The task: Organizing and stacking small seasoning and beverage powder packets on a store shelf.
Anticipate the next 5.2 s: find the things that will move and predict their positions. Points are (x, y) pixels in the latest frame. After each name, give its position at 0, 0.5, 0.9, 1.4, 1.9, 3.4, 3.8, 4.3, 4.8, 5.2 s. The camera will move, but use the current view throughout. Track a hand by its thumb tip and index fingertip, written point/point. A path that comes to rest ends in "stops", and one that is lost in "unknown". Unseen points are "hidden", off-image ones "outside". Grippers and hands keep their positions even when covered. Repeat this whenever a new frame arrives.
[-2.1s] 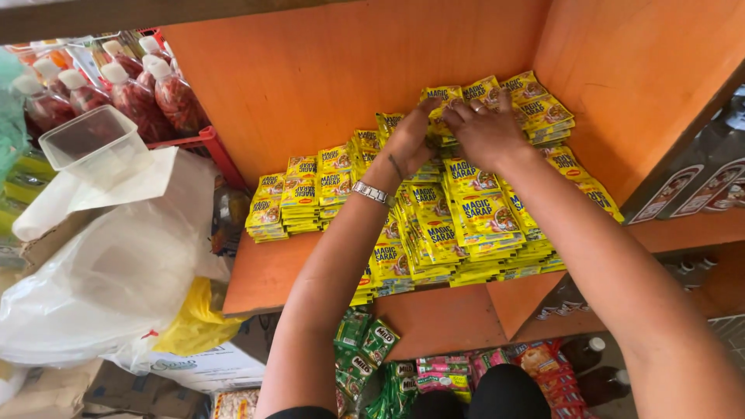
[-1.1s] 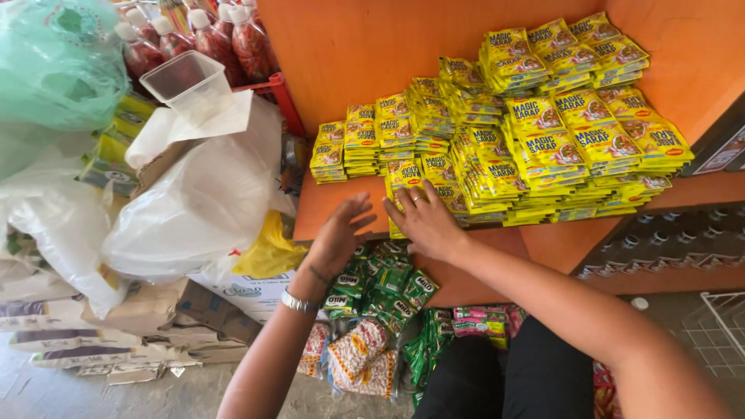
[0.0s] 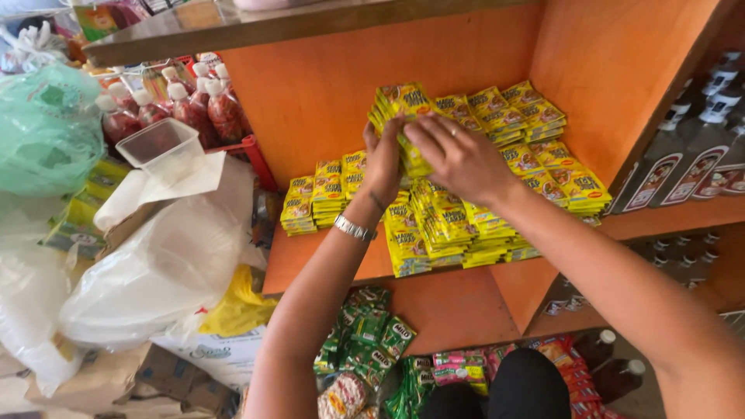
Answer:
stack of yellow Magic Sarap packets: (403, 119) (435, 124) (436, 122) (439, 121) (436, 125) (435, 118) stops
stack of yellow Magic Sarap packets: (405, 241) (405, 241) (405, 241) (405, 241) (405, 241) (377, 265) (482, 183) (583, 160) (568, 142) (568, 146)
left hand: (391, 123)/(381, 117) (411, 142)/(414, 131) (422, 150)/(414, 127) (418, 154)/(407, 139) (413, 146)/(403, 131) (365, 263)/(364, 261) (472, 185)/(450, 170) (554, 181)/(537, 155) (552, 192)/(534, 158) (426, 175)/(418, 157)
right hand: (428, 167)/(411, 126) (442, 146)/(430, 114) (452, 158)/(430, 113) (443, 164)/(433, 117) (440, 164)/(437, 114) (394, 319)/(370, 294) (487, 240)/(471, 226) (588, 209)/(572, 183) (582, 199)/(561, 163) (479, 199)/(461, 169)

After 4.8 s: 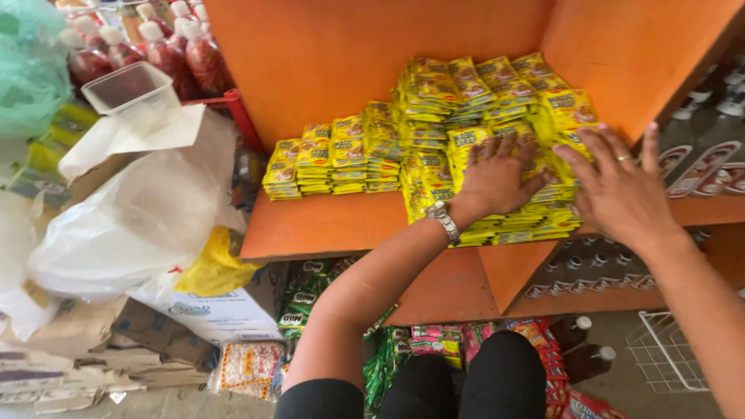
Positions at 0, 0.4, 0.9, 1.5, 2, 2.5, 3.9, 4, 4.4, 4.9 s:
stack of yellow Magic Sarap packets: (283, 168) (283, 168) (283, 168) (290, 156) (245, 201) (249, 225) (521, 126) stops
stack of yellow Magic Sarap packets: (314, 157) (314, 157) (314, 157) (314, 157) (293, 180) (284, 189) stops
left hand: (548, 178)/(533, 139) (411, 152)/(404, 131) (247, 210)/(242, 201) (249, 206)/(246, 200) (241, 223)/(256, 211) (285, 212)/(306, 200) (437, 146)/(431, 123) (391, 158)/(387, 137) (240, 230)/(225, 216) (240, 249)/(225, 236)
right hand: (579, 189)/(562, 147) (468, 183)/(450, 148) (287, 201)/(265, 182) (272, 188)/(274, 182) (250, 233)/(242, 223) (313, 243)/(291, 228) (490, 195)/(480, 154) (472, 197)/(460, 164) (296, 249)/(298, 209) (274, 244)/(293, 211)

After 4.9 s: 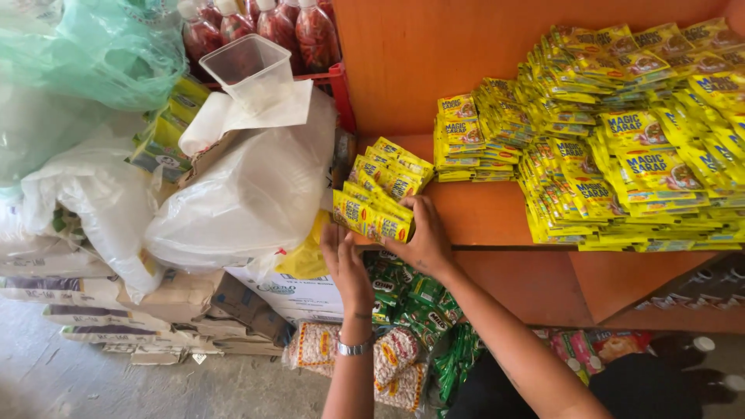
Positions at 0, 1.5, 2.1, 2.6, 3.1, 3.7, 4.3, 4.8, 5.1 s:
stack of yellow Magic Sarap packets: (372, 214) (567, 170) (580, 179) (580, 160) stops
stack of yellow Magic Sarap packets: (392, 171) (392, 171) (392, 171) (392, 171) (392, 171) (392, 171) (380, 181) (379, 188) (382, 192)
left hand: (347, 241)/(328, 225) (542, 141)/(522, 118) (566, 162)/(549, 148) (558, 149)/(554, 130) (559, 167)/(548, 133) (428, 175)/(416, 158) (336, 194)/(335, 183) (342, 195)/(335, 185) (346, 197)/(333, 187)
right hand: (383, 239)/(404, 205) (615, 200)/(621, 191) (650, 187)/(635, 176) (571, 208)/(566, 173) (556, 225)/(563, 183) (475, 239)/(472, 211) (384, 207)/(416, 165) (384, 209)/(412, 169) (384, 216)/(412, 179)

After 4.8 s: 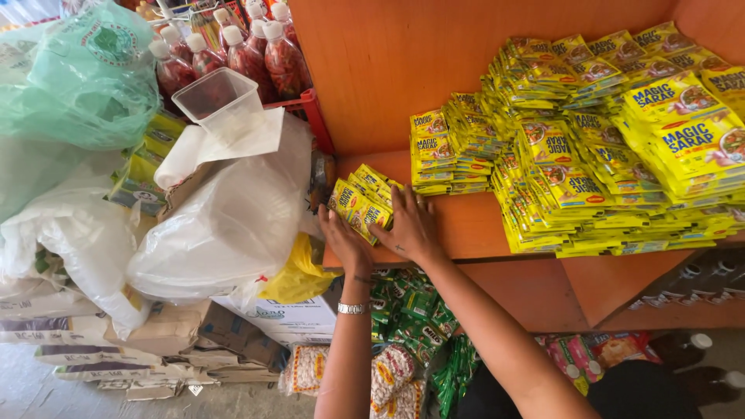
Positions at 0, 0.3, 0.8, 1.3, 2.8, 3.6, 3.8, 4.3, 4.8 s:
stack of yellow Magic Sarap packets: (364, 204) (367, 208) (371, 219) (392, 263) (596, 144) hidden hidden hidden hidden
left hand: (327, 215)/(321, 204) (332, 215)/(319, 206) (350, 228)/(329, 216) (384, 284)/(380, 265) (581, 119)/(549, 92) (502, 221)/(480, 196) (460, 278)/(442, 254) (381, 318)/(398, 317) (371, 321)/(388, 319)
right hand: (371, 225)/(396, 183) (371, 232)/(396, 192) (381, 244)/(396, 209) (423, 309)/(427, 266) (620, 180)/(641, 129) (647, 279)/(643, 264) (566, 311)/(563, 304) (476, 359)/(473, 355) (426, 366)/(426, 368)

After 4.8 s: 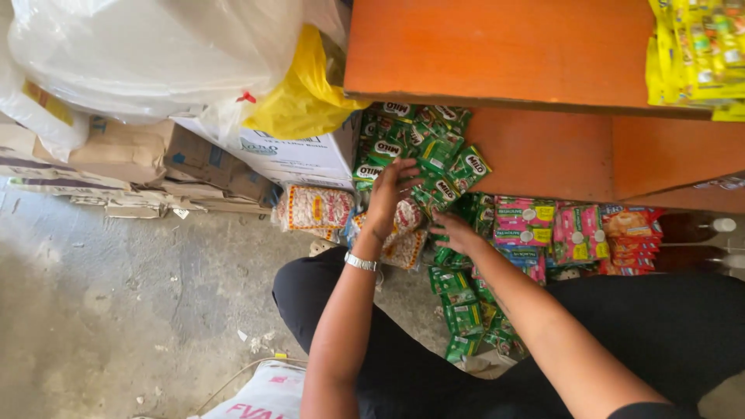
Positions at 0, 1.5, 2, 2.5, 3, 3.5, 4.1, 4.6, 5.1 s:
strip of green Milo sachets: (459, 176) (482, 185) (515, 206) (623, 177) (574, 193) (508, 188) (493, 184) (540, 214) (544, 222)
left hand: (394, 163)/(412, 161) (493, 199)/(489, 186) (533, 192)/(543, 181) (468, 200)/(474, 223) (450, 162)/(489, 173) (474, 163)/(504, 161) (504, 184)/(512, 169) (539, 229)/(524, 231) (545, 226)/(545, 204)
right hand: (434, 212)/(432, 213) (518, 221)/(549, 182) (519, 235)/(522, 207) (640, 199)/(658, 178) (617, 212)/(600, 196) (537, 195)/(532, 170) (524, 190)/(517, 170) (609, 185)/(565, 172) (566, 234)/(574, 185)

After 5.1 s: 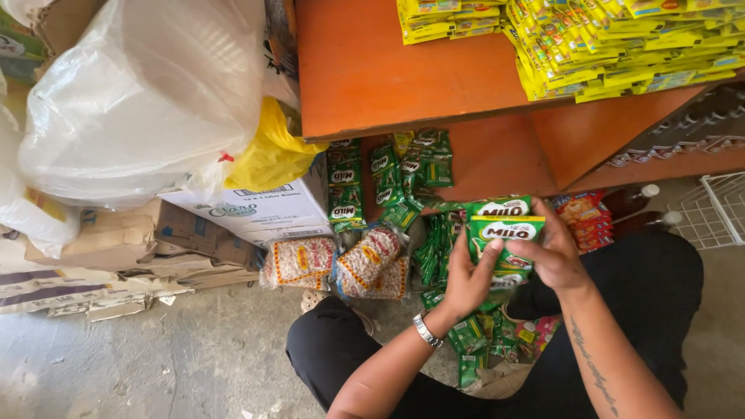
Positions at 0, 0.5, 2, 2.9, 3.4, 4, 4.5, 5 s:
strip of green Milo sachets: (504, 242) (490, 233) (483, 233) (465, 202) (469, 212) (587, 117) (616, 147) (465, 220)
left hand: (498, 240)/(494, 224) (444, 214)/(473, 208) (506, 247)/(476, 251) (467, 217)/(454, 192) (458, 217)/(445, 185) (457, 226)/(452, 214) (407, 202)/(413, 205) (388, 189)/(432, 187)
right hand: (515, 242)/(511, 204) (501, 228)/(496, 222) (509, 234)/(501, 224) (473, 184)/(486, 174) (463, 223)/(461, 206) (605, 115)/(593, 86) (632, 154)/(617, 129) (475, 213)/(460, 209)

